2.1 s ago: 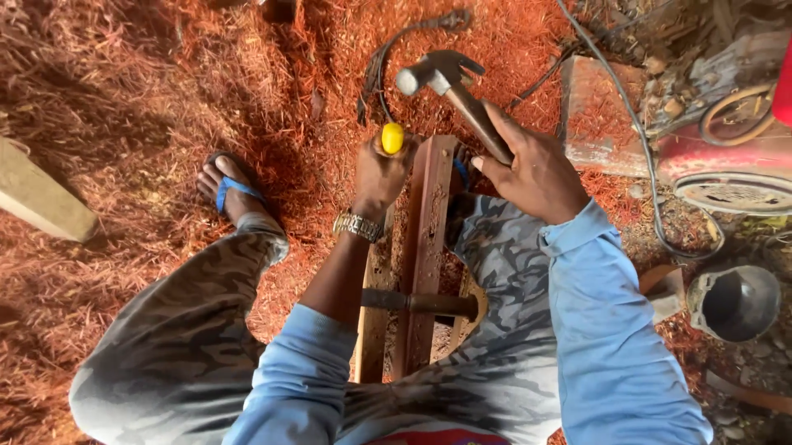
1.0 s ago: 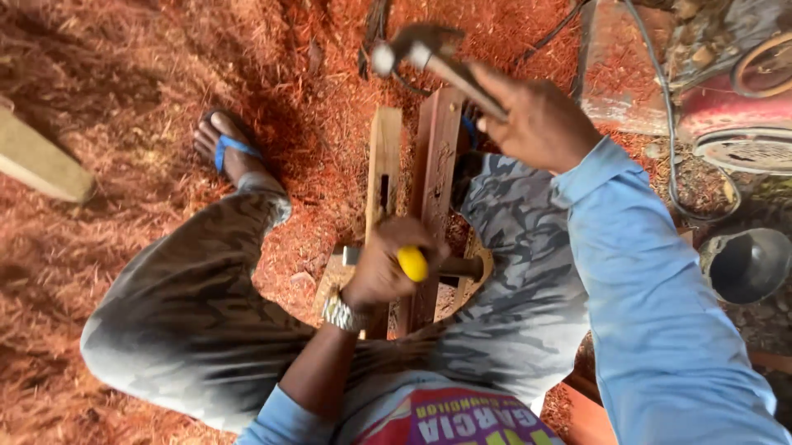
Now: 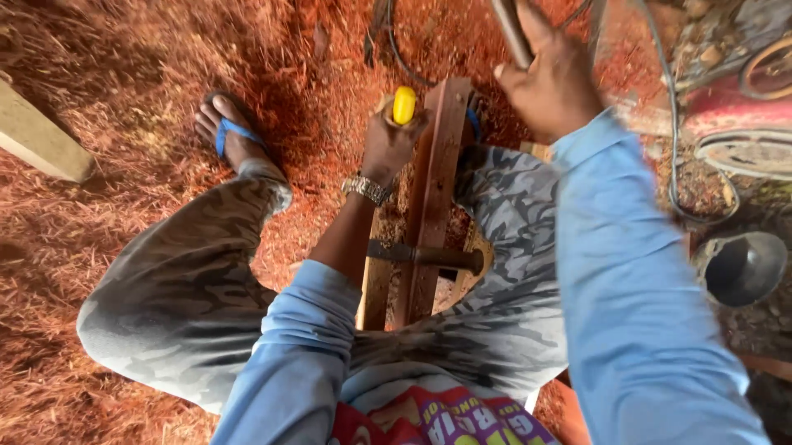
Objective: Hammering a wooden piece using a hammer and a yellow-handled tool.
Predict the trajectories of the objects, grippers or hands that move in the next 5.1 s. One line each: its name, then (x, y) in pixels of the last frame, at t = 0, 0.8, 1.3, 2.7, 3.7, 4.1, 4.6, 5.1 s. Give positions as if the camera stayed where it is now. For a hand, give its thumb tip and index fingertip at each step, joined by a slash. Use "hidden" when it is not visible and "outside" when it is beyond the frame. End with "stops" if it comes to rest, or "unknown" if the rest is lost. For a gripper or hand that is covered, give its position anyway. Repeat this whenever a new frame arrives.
claw hammer: (509, 25) (500, 67) (543, 59) (552, 70) (519, 70) (487, 83) (499, 81) (497, 78)
yellow-handled chisel: (402, 110) (373, 201) (357, 221) (354, 215) (365, 175) (385, 172) (376, 201) (395, 136)
left hand: (422, 121)/(421, 115) (405, 185)/(396, 186) (402, 228)/(398, 185) (394, 211)/(394, 195) (399, 175)/(379, 177) (425, 179)/(404, 177) (416, 193)/(391, 199) (398, 122)/(412, 131)
right hand: (488, 90)/(482, 35) (497, 133)/(529, 65) (520, 122)/(576, 56) (516, 128)/(574, 73) (498, 131)/(542, 67) (481, 141)/(513, 79) (488, 138)/(524, 77) (489, 131)/(527, 70)

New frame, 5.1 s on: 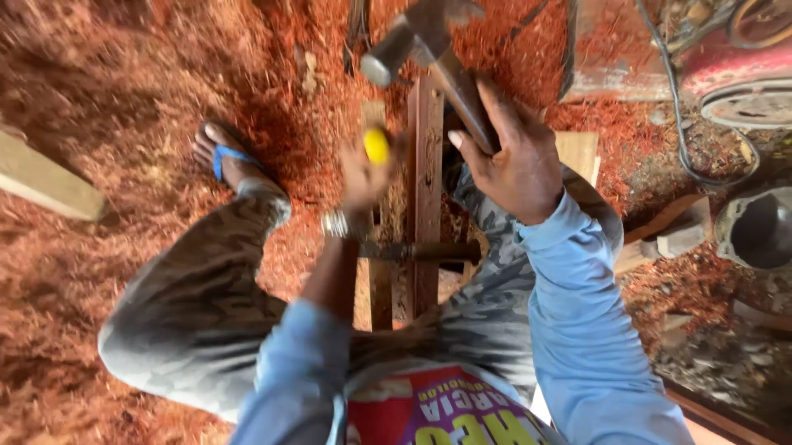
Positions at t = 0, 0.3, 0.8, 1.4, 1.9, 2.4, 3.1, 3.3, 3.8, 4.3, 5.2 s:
claw hammer: (454, 84) (437, 93) (445, 91) (450, 95) (446, 106) (449, 99) (485, 40) (435, 83) (421, 113) (548, 178) (546, 284)
yellow-handled chisel: (376, 150) (363, 127) (337, 174) (378, 112) (359, 201) (382, 130) (394, 95) (387, 108) (389, 174) (358, 203) (365, 227)
left hand: (377, 136)/(392, 143) (377, 100)/(373, 96) (372, 174)/(367, 176) (381, 101)/(384, 97) (385, 189)/(380, 196) (413, 133)/(402, 131) (416, 97)/(414, 94) (407, 101)/(408, 100) (410, 163)/(406, 168) (396, 204)/(381, 214) (398, 219)/(389, 225)
right hand: (455, 135)/(480, 74) (448, 147)/(469, 92) (447, 148)/(470, 91) (453, 146)/(478, 86) (450, 154)/(468, 97) (453, 159)/(474, 98) (486, 84)/(495, 17) (473, 113)/(453, 56) (460, 146)/(439, 91) (511, 238)/(549, 182) (509, 320)/(550, 275)

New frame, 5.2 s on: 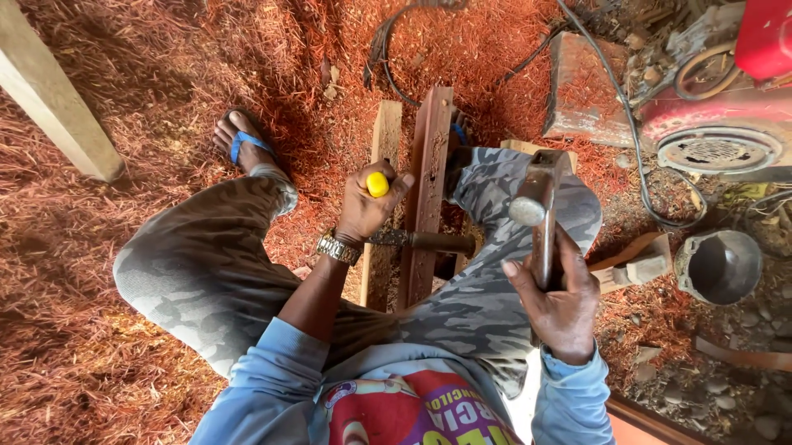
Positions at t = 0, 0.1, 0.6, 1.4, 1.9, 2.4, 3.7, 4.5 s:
claw hammer: (543, 229) (546, 229) (525, 214) (427, 231) (432, 233) (465, 216) (527, 249) (451, 247)
yellow-handled chisel: (377, 185) (384, 188) (406, 208) (402, 213) (399, 217) (395, 132) (405, 184) (411, 224)
left hand: (409, 181)/(400, 187) (414, 186)/(399, 194) (407, 194)/(401, 201) (413, 202)/(419, 189) (408, 209)/(414, 208) (416, 132)/(414, 144) (439, 183)/(422, 188) (434, 208)/(437, 202)
right hand: (508, 264)/(547, 220) (509, 263)/(549, 218) (499, 263)/(540, 214) (437, 274)/(456, 230) (437, 266)/(456, 223) (457, 256)/(478, 219) (506, 281)/(530, 243) (455, 282)/(477, 237)

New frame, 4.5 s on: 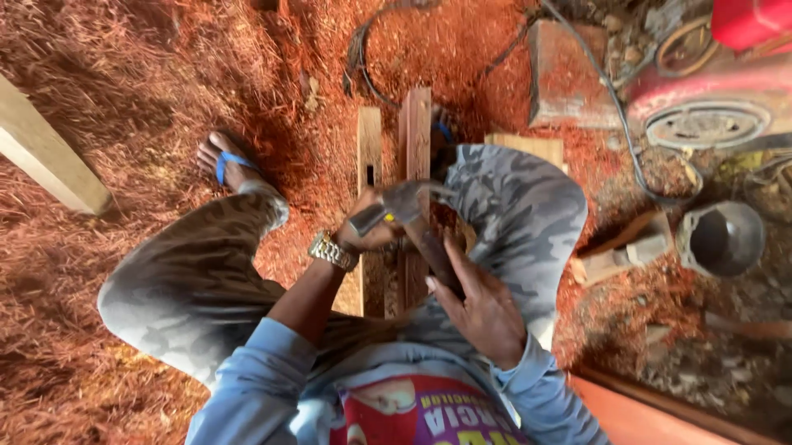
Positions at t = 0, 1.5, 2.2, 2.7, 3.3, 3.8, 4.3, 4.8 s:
claw hammer: (424, 239) (434, 229) (461, 212) (466, 209) (468, 209) (469, 197) (464, 210) (463, 192)
yellow-handled chisel: (389, 218) (379, 190) (384, 259) (374, 228) (340, 116) (376, 162) (364, 114) (354, 103)
left hand: (410, 199)/(413, 192) (390, 198)/(393, 187) (400, 258)/(406, 249) (380, 287)/(387, 284) (372, 95)/(359, 88) (396, 145)/(383, 148) (372, 76)/(376, 81) (365, 84)/(368, 92)
right hand: (431, 273)/(449, 226) (425, 259)/(448, 214) (453, 252)/(470, 212) (456, 250)/(472, 210) (454, 247)/(472, 205) (454, 234)/(471, 196) (447, 235)/(464, 203) (451, 228)/(464, 192)

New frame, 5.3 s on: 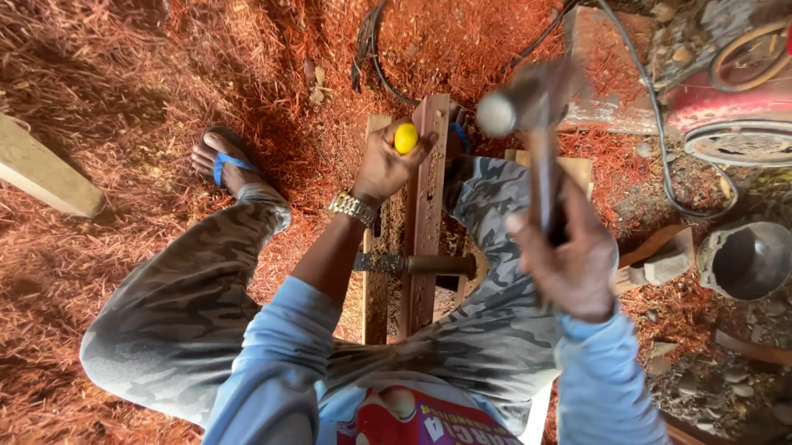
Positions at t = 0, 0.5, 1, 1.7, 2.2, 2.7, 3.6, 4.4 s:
claw hammer: (543, 155) (425, 102) (424, 111) (564, 27) (432, 84) (427, 99) (524, 31) (439, 100)
yellow-handled chisel: (405, 141) (389, 114) (396, 218) (403, 97) (387, 119) (380, 170) (386, 112) (387, 214)
left hand: (403, 122)/(407, 121) (412, 113)/(409, 101) (412, 193)/(404, 189) (419, 97)/(420, 100) (403, 117)/(404, 123) (401, 163)/(402, 159) (405, 114)/(402, 108) (412, 205)/(401, 210)
right hand: (517, 214)/(544, 160) (468, 134)/(444, 84) (465, 151)/(447, 96) (531, 60)/outside (467, 114)/(454, 87) (466, 138)/(449, 87) (491, 44)/(500, 15) (470, 152)/(462, 92)

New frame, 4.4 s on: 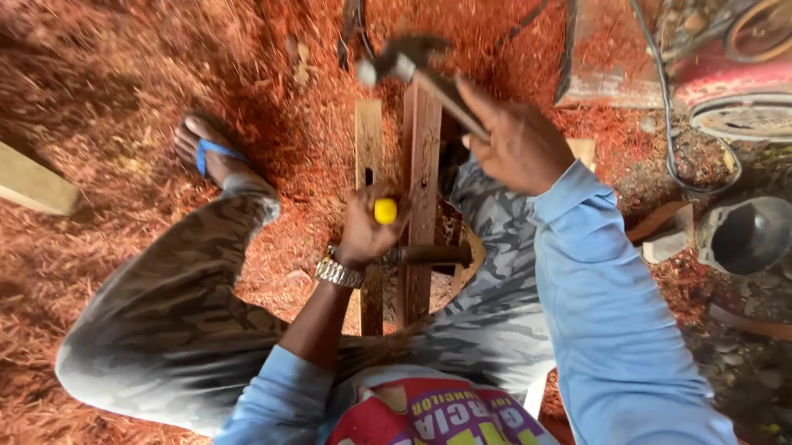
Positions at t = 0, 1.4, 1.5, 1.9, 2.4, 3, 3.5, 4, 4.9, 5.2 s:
claw hammer: (439, 90) (567, 44) (539, 50) (524, 40) (445, 82) (562, 193) (538, 291) (530, 294) (419, 291) (427, 292)
yellow-handled chisel: (385, 211) (403, 100) (400, 110) (393, 102) (383, 131) (371, 216) (364, 219) (385, 223) hidden hidden
left hand: (411, 201)/(399, 206) (424, 99)/(415, 102) (423, 99)/(415, 96) (413, 101)/(413, 96) (403, 125)/(397, 122) (408, 212)/(391, 219) (402, 214)/(386, 227) (416, 223)/(392, 229) (404, 223)/(410, 204) (407, 250)/(410, 238)
right hand: (473, 147)/(465, 82) (519, 69)/(549, 3) (504, 86)/(522, 22) (489, 68)/outside (473, 129)/(461, 70) (521, 256)/(556, 205) (515, 334)/(541, 317) (508, 344)/(538, 319) (430, 324)/(450, 287) (440, 321)/(460, 279)

